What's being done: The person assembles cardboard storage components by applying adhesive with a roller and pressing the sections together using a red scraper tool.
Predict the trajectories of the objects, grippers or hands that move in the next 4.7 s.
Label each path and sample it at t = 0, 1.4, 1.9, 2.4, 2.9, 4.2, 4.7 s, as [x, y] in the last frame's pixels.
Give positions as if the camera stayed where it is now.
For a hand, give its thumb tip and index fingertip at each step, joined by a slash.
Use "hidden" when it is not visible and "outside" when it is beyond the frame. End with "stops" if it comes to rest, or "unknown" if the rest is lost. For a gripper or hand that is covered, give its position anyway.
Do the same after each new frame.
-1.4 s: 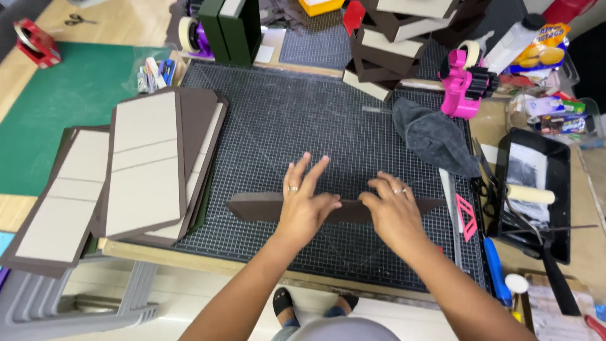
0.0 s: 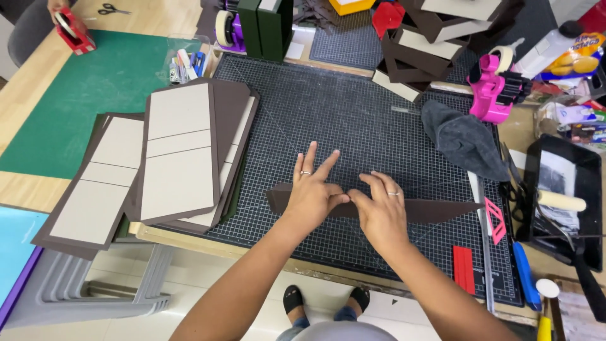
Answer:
brown-edged cardboard cover panel: [365, 207] [361, 199] [362, 197] [367, 200] [367, 201] [373, 206] [372, 196]
left hand: [348, 197]/[343, 190] [296, 188]/[291, 184] [291, 185]/[289, 181] [283, 193]/[287, 188] [283, 190]/[281, 187] [346, 195]/[341, 189] [318, 186]/[314, 183]
right hand: [353, 196]/[350, 191] [305, 188]/[299, 185] [374, 190]/[358, 177] [464, 191]/[457, 185] [464, 199]/[463, 193] [393, 199]/[390, 197] [368, 188]/[367, 186]

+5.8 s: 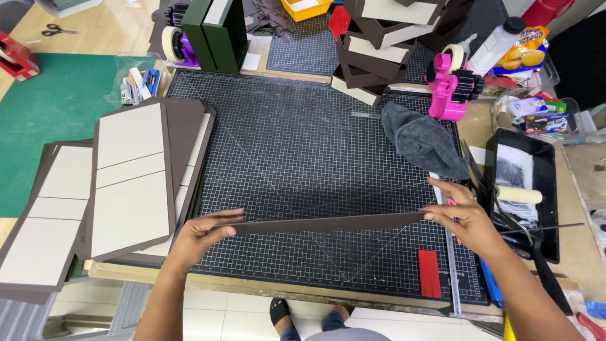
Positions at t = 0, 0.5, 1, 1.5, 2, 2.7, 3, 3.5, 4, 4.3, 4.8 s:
brown-edged cardboard cover panel: [328, 224] [263, 190] [293, 201] [308, 206] [309, 204] [309, 203] [309, 202] [309, 199] [307, 201] [307, 199] [308, 207]
red scraper: [429, 274] [429, 274] [430, 265] [389, 209] [362, 199] [356, 194] [329, 201] [343, 191] [340, 198] [340, 193] [327, 170]
left hand: [235, 231]/[242, 220] [248, 265]/[265, 243] [357, 253]/[374, 229] [330, 234]/[317, 207] [335, 233]/[321, 210] [330, 229]/[317, 208] stops
right hand: [431, 217]/[421, 208] [439, 204]/[433, 197] [417, 274]/[438, 263] [394, 219]/[393, 208] [370, 215]/[364, 204] [363, 210]/[361, 201] [340, 221]/[339, 201] [358, 208]/[354, 199] [359, 216]/[350, 208] [354, 206]/[346, 199] [340, 184]/[333, 173]

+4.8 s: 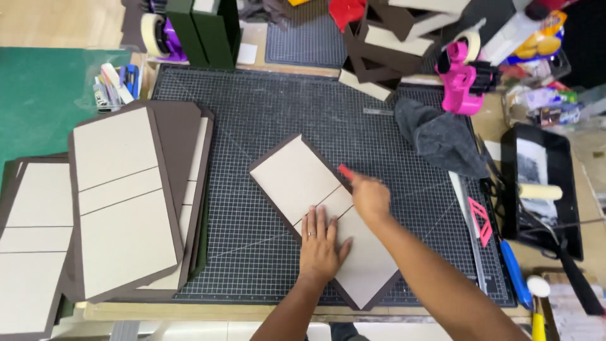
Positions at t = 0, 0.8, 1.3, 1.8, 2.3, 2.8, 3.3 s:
red scraper: [347, 173] [326, 158] [319, 153] [303, 151] [315, 128] [295, 143] [361, 181]
left hand: [352, 237]/[335, 214] [350, 235]/[335, 211] [350, 234]/[334, 211] [349, 233]/[334, 210] [350, 234]/[334, 210] [350, 234]/[335, 210] [339, 206]/[323, 195]
right hand: [356, 185]/[347, 172] [339, 168]/[333, 159] [334, 161]/[320, 149] [321, 162]/[312, 145] [326, 144]/[319, 136] [309, 148]/[300, 140] [369, 182]/[363, 168]

